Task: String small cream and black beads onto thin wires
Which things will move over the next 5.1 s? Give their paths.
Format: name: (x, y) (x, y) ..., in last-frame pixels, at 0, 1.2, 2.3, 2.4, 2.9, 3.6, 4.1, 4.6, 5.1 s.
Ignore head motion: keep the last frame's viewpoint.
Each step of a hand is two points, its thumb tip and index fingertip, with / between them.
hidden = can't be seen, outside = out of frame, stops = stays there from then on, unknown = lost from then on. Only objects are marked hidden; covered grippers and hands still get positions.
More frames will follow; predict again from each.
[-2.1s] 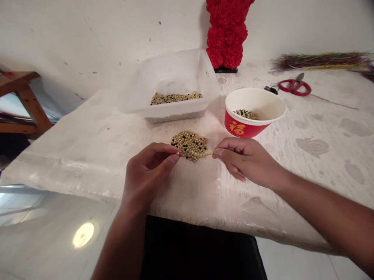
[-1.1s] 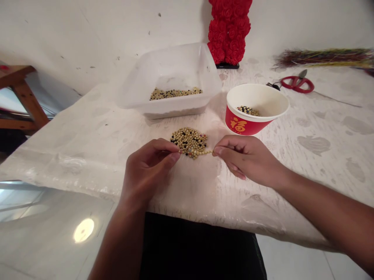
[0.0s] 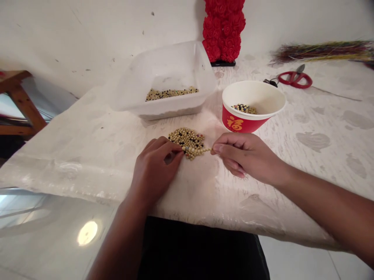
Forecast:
thin wire strung full of cream beads: (198, 151) (194, 152) (194, 154) (194, 154) (195, 157) (194, 155) (189, 156) (189, 153) (182, 149)
left hand: (181, 152)/(183, 151) (170, 149)/(170, 146) (174, 156)/(172, 151) (174, 156)/(173, 151) (178, 157)/(180, 154) (175, 152)/(175, 154) (176, 153)/(175, 163) (174, 151)/(174, 161) (163, 147)/(167, 157)
right hand: (215, 147)/(217, 157) (212, 148)/(213, 158) (211, 149)/(213, 158) (211, 149)/(213, 158) (209, 151)/(212, 161) (211, 149)/(212, 159) (210, 149)/(212, 160) (209, 147)/(212, 159) (216, 140)/(212, 158)

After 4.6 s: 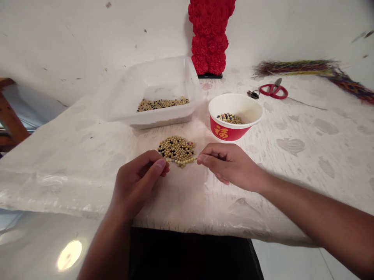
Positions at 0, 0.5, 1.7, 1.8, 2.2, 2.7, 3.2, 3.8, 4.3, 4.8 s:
thin wire strung full of cream beads: (181, 161) (174, 157) (141, 113) (141, 113) (141, 113) (141, 113) (141, 113) (141, 113) hidden hidden
thin dark wire with a few beads: hidden hidden hidden hidden (183, 167) (194, 161) (194, 159) (190, 161) stops
left hand: (164, 160)/(165, 170) (154, 157)/(157, 167) (180, 131)/(175, 141) (176, 157)/(172, 165) (166, 170)/(166, 174) (166, 146)/(163, 140) (165, 146)/(168, 146) (164, 145)/(167, 148) (150, 140)/(152, 141) (153, 141)/(156, 141)
right hand: (197, 156)/(201, 167) (203, 149)/(201, 165) (209, 157)/(198, 147) (207, 155)/(197, 152) (197, 154)/(210, 172) (201, 157)/(203, 168) (199, 150)/(206, 168) (198, 158)/(200, 165) stops

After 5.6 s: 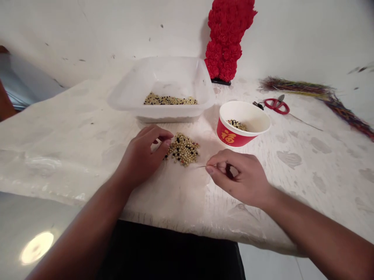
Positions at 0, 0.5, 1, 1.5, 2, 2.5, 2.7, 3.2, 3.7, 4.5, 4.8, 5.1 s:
thin dark wire with a few beads: (200, 166) (203, 158) (205, 141) (197, 156) (196, 155) (195, 155) (195, 154) (196, 154) (200, 156) (199, 165) stops
right hand: (210, 169)/(210, 170) (213, 164)/(211, 162) (220, 143)/(222, 143) (204, 158)/(206, 158) (201, 159)/(202, 159) (200, 158)/(202, 159) (200, 158)/(201, 159) (201, 157)/(203, 160) (206, 155)/(210, 159) (207, 168)/(214, 171) (207, 169)/(212, 172) (205, 171)/(209, 172)

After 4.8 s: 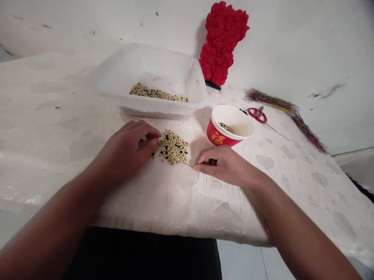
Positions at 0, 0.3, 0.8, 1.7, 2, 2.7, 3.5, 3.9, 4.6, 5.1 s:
thin dark wire with a few beads: (188, 164) (186, 164) (202, 137) (202, 132) (182, 147) (179, 151) (185, 146) (197, 148) (195, 151) (193, 154)
left hand: (155, 139)/(159, 138) (155, 139)/(159, 138) (157, 140)/(160, 138) (153, 132)/(159, 136) (158, 142)/(167, 148) (166, 148)/(161, 155) (160, 139)/(156, 151) (154, 134)/(155, 144) (157, 138)/(157, 146) (158, 139)/(156, 147)
right hand: (196, 170)/(200, 173) (194, 171)/(197, 172) (220, 146)/(223, 160) (212, 136)/(210, 149) (189, 153)/(192, 162) (188, 156)/(193, 162) (195, 148)/(202, 159) (205, 149)/(216, 159) (203, 153)/(214, 160) (200, 158)/(211, 163)

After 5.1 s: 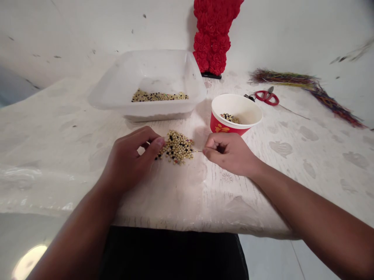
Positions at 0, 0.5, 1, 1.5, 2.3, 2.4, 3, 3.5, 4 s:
thin dark wire with a few beads: (198, 150) (196, 151) (196, 145) (198, 148) (192, 145) (191, 145) (188, 141) (188, 140) (189, 130)
right hand: (205, 153)/(217, 157) (204, 156)/(216, 158) (205, 150)/(213, 156) (206, 153)/(214, 158) (196, 147)/(205, 155) (196, 147)/(205, 155) (192, 143)/(201, 153) (193, 139)/(204, 151) (201, 135)/(207, 151)

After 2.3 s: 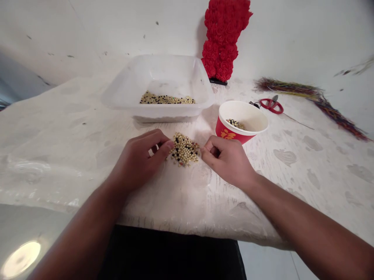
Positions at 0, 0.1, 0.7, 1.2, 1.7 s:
thin dark wire with a few beads: (198, 149) (198, 148) (194, 144) (195, 143) (199, 134)
right hand: (202, 150)/(211, 159) (202, 150)/(210, 159) (198, 146)/(207, 156) (200, 142)/(209, 154) (211, 139)/(216, 155)

